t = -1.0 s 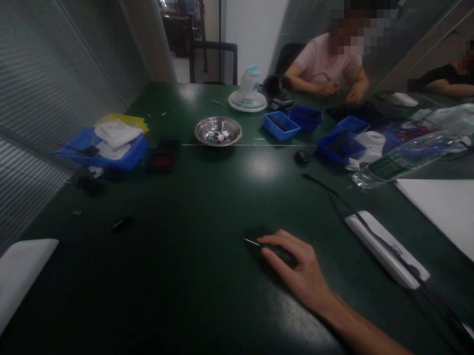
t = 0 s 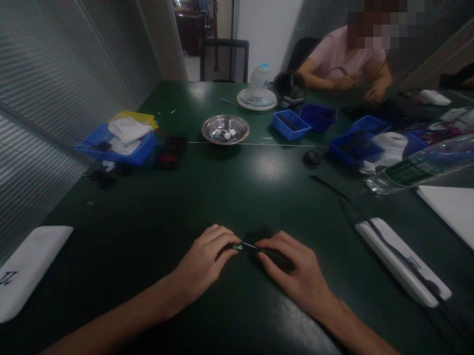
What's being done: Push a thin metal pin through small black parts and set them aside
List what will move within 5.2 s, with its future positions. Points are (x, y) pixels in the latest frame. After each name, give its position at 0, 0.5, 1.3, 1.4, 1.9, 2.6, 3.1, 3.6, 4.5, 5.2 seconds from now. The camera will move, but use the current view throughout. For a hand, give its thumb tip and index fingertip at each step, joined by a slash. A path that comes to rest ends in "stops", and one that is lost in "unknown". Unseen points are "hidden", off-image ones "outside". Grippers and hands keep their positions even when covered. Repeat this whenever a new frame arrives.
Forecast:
black-handled screwdriver with thin metal pin: (271, 254) (266, 258) (268, 252) (272, 250) (279, 244) (281, 244) (279, 244) (280, 245) (271, 253) (274, 249)
small black plastic housing: (230, 248) (228, 245) (235, 249) (234, 246) (231, 216) (177, 204) hidden hidden (235, 240) (237, 240)
tiny green circuit board: (237, 247) (235, 247) (235, 223) (235, 221) (235, 209) hidden hidden hidden hidden (244, 240)
left hand: (236, 250)/(244, 246) (232, 249)/(240, 246) (234, 255)/(246, 231) (233, 255)/(242, 228) (233, 223)/(237, 216) (178, 212)/(181, 197) (156, 201)/(159, 193) (154, 200)/(160, 194) (240, 249)/(248, 241) (237, 250)/(250, 227)
right hand: (264, 255)/(257, 247) (259, 261)/(251, 254) (262, 257)/(255, 249) (266, 253)/(260, 245) (273, 244)/(268, 239) (273, 245)/(268, 239) (272, 246)/(266, 239) (272, 246)/(266, 239) (265, 256)/(258, 250) (267, 251)/(261, 243)

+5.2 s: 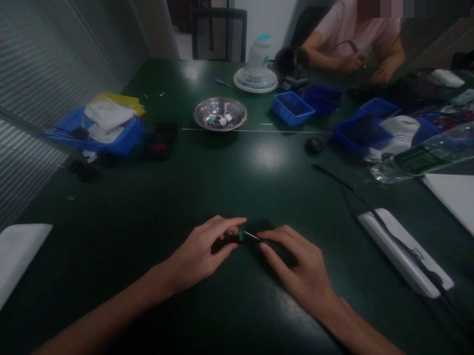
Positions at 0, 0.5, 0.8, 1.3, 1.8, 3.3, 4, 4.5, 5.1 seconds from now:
black-handled screwdriver with thin metal pin: (273, 246) (289, 231) (290, 232) (287, 233) (285, 233) (283, 235) (273, 246) (270, 245) (275, 242)
small black plastic housing: (233, 238) (251, 222) (228, 215) (192, 204) (159, 194) (160, 196) (233, 233) (238, 234) (146, 203)
tiny green circuit board: (241, 236) (258, 224) hidden hidden hidden (161, 197) (238, 233) hidden hidden
left hand: (233, 246)/(247, 222) (254, 243)/(264, 233) (251, 245)/(261, 235) (163, 199)/(166, 196) (163, 199)/(162, 187) (168, 204)/(164, 181) (239, 240)/(253, 218) (241, 244)/(255, 223) (146, 213)/(148, 191)
right hand: (265, 248)/(259, 239) (278, 231)/(275, 227) (280, 233)/(275, 228) (279, 232)/(274, 227) (278, 233)/(273, 228) (273, 234)/(269, 229) (265, 248)/(258, 243) (264, 248)/(255, 241) (268, 245)/(262, 238)

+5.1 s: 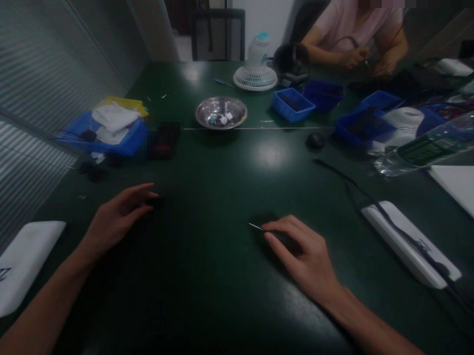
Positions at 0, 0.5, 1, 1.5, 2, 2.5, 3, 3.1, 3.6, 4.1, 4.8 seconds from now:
black-handled screwdriver with thin metal pin: (277, 235) (278, 235) (277, 233) (276, 233) (277, 233) (276, 240) (270, 243) stops
small black plastic housing: (152, 200) (149, 201) (149, 201) (150, 200) (158, 202) (235, 234) (234, 234) (234, 234) (239, 237) stops
left hand: (153, 209)/(154, 189) (135, 213)/(134, 206) (139, 202)/(137, 193) (144, 200)/(146, 195) (160, 208)/(159, 199) (242, 242)/(248, 230) (239, 242)/(247, 226) (239, 242)/(245, 229) (234, 243)/(242, 241) stops
right hand: (271, 237)/(264, 231) (270, 238)/(264, 230) (271, 237)/(264, 230) (270, 236)/(264, 229) (271, 235)/(264, 229) (269, 242)/(264, 240) (265, 244)/(257, 243) (264, 245)/(257, 244) (267, 244)/(262, 244) (266, 245)/(260, 244) (263, 247)/(259, 245)

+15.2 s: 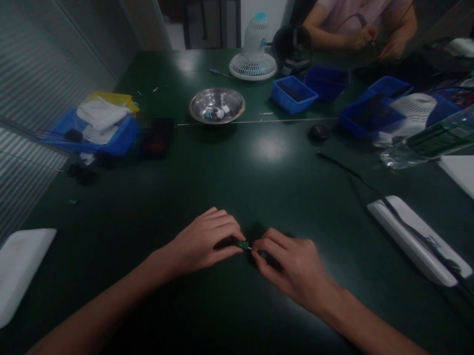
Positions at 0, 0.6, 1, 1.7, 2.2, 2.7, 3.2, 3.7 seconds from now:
black-handled screwdriver with thin metal pin: (268, 256) (269, 252) (270, 253) (273, 246) (282, 238) stops
small black plastic housing: (235, 242) (235, 242) (235, 241) (237, 243) (248, 251) stops
tiny green circuit board: (244, 245) (247, 242) (246, 239) (253, 234) (253, 234) (254, 233) (243, 232) hidden
left hand: (239, 250)/(242, 244) (239, 251)/(241, 244) (240, 251)/(240, 244) (239, 252)/(242, 244) (252, 260)/(252, 247) (245, 235)/(256, 229) (242, 238)/(243, 232) (226, 235)/(240, 236)
right hand: (258, 253)/(254, 254) (260, 250)/(256, 250) (260, 250)/(256, 251) (264, 244)/(260, 246) (271, 237)/(268, 240) stops

